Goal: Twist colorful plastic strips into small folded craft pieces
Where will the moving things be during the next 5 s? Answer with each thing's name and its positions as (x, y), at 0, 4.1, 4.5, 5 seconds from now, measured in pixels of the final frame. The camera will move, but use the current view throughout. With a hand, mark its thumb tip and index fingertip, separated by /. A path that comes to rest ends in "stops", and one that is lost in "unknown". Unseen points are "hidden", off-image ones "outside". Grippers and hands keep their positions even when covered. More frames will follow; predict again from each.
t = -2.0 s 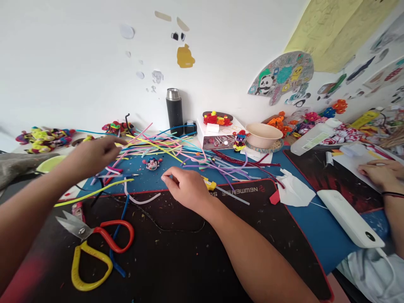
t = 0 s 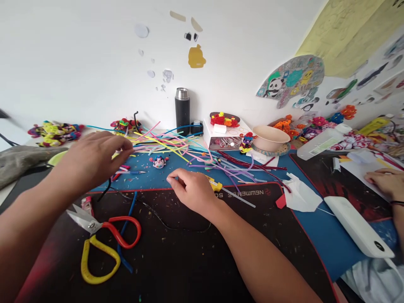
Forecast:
dark blue pipe cleaner: (124, 228) (108, 162) (150, 142) (180, 128)
long yellow pipe cleaner: (116, 155) (93, 177) stops
left hand: (131, 146)/(129, 149) (110, 155)/(112, 165) unknown
right hand: (169, 179)/(168, 181) (158, 198)/(159, 198) (152, 202)/(158, 202) (147, 208)/(154, 205)

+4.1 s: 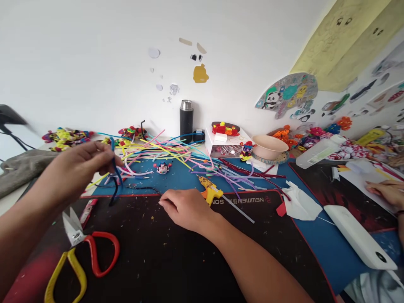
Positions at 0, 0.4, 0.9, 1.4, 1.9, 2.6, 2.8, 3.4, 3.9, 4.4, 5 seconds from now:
dark blue pipe cleaner: (116, 167) (154, 149) (183, 135) (183, 135) (183, 135) (183, 135) (183, 135) (183, 135) hidden hidden hidden
right hand: (161, 202)/(162, 202) (156, 206)/(161, 206) (150, 211)/(157, 210) (150, 210)/(156, 210) (154, 210)/(157, 211) (145, 229)/(155, 227) (143, 229)/(155, 228) (149, 222)/(152, 221) (167, 175)/(168, 177) (169, 157)/(175, 152) (179, 142)/(182, 145)

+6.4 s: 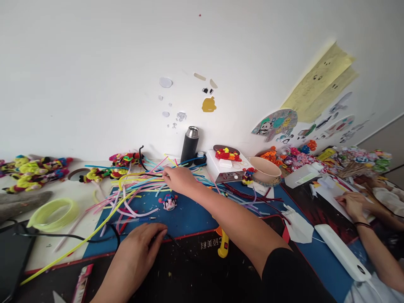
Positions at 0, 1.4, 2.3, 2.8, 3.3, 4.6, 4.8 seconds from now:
short yellow pipe cleaner: hidden hidden hidden hidden (123, 180) (146, 197) (151, 213)
black pipe cleaner: hidden (161, 136) hidden hidden hidden (157, 165) (157, 165)
left hand: (164, 228)/(167, 230) (163, 228)/(164, 225) (162, 227)/(166, 228) (161, 228)/(169, 230) (161, 227)/(168, 229) (151, 215)/(155, 209) (151, 214)/(156, 222)
right hand: (166, 176)/(164, 178) (160, 147)/(161, 149) (134, 168)/(133, 168) (126, 169)/(126, 172) (125, 170)/(126, 174) (136, 178)/(145, 184) (139, 197)/(149, 198)

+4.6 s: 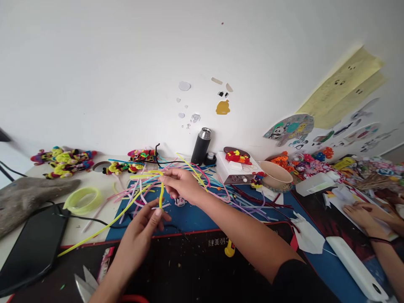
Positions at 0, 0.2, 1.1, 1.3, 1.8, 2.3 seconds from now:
short yellow pipe cleaner: (162, 192) (166, 207) (138, 192) (115, 188) (102, 191) (102, 191)
left hand: (165, 209)/(168, 204) (168, 208)/(170, 215) (189, 236)/(184, 255) (190, 237)/(177, 255) (187, 232)/(178, 248) (148, 196)/(144, 201)
right hand: (155, 174)/(161, 180) (157, 192)/(165, 193) (124, 188)/(134, 192) (113, 185)/(113, 180) (145, 195)/(142, 197) (203, 188)/(199, 194)

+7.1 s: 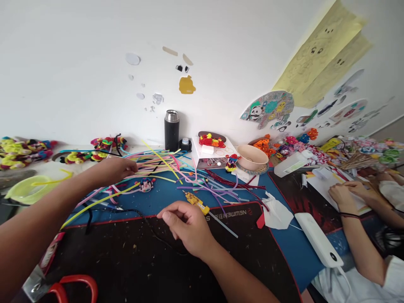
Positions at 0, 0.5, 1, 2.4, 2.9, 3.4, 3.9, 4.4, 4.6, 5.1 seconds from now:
teal pipe cleaner: hidden hidden hidden (131, 156) (147, 142) (176, 181) (156, 187) (140, 214) (138, 225) (129, 242)
right hand: (161, 214)/(158, 220) (177, 168)/(172, 173) (173, 179)/(169, 182) (161, 190)/(157, 194) (158, 191)/(156, 193) (167, 180)/(167, 189) (172, 177)/(169, 183) (143, 204)/(147, 212) (136, 212)/(144, 221) (123, 236)/(139, 238)

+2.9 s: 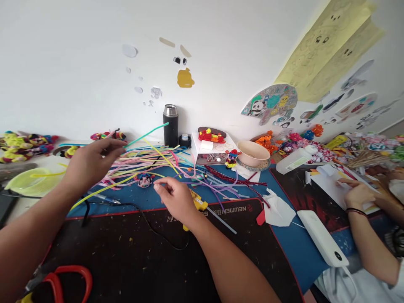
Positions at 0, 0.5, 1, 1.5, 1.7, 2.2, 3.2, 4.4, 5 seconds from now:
teal pipe cleaner: (144, 136) (173, 175) (151, 180) (134, 207) (132, 217) (122, 235) (116, 238) (126, 241) (144, 206)
left hand: (121, 147)/(122, 146) (152, 181)/(157, 181) (148, 196)/(155, 191) (127, 190)/(128, 201) (134, 198)/(136, 206) (123, 196)/(126, 203) (126, 206)/(120, 210) (140, 221)/(140, 226) (144, 215)/(144, 230)
right hand: (154, 185)/(152, 187) (163, 173)/(164, 183) (167, 170)/(165, 177) (137, 196)/(142, 205) (129, 204)/(139, 214) (115, 227)/(133, 231) (111, 229)/(126, 230) (131, 201)/(137, 210) (155, 182)/(155, 192)

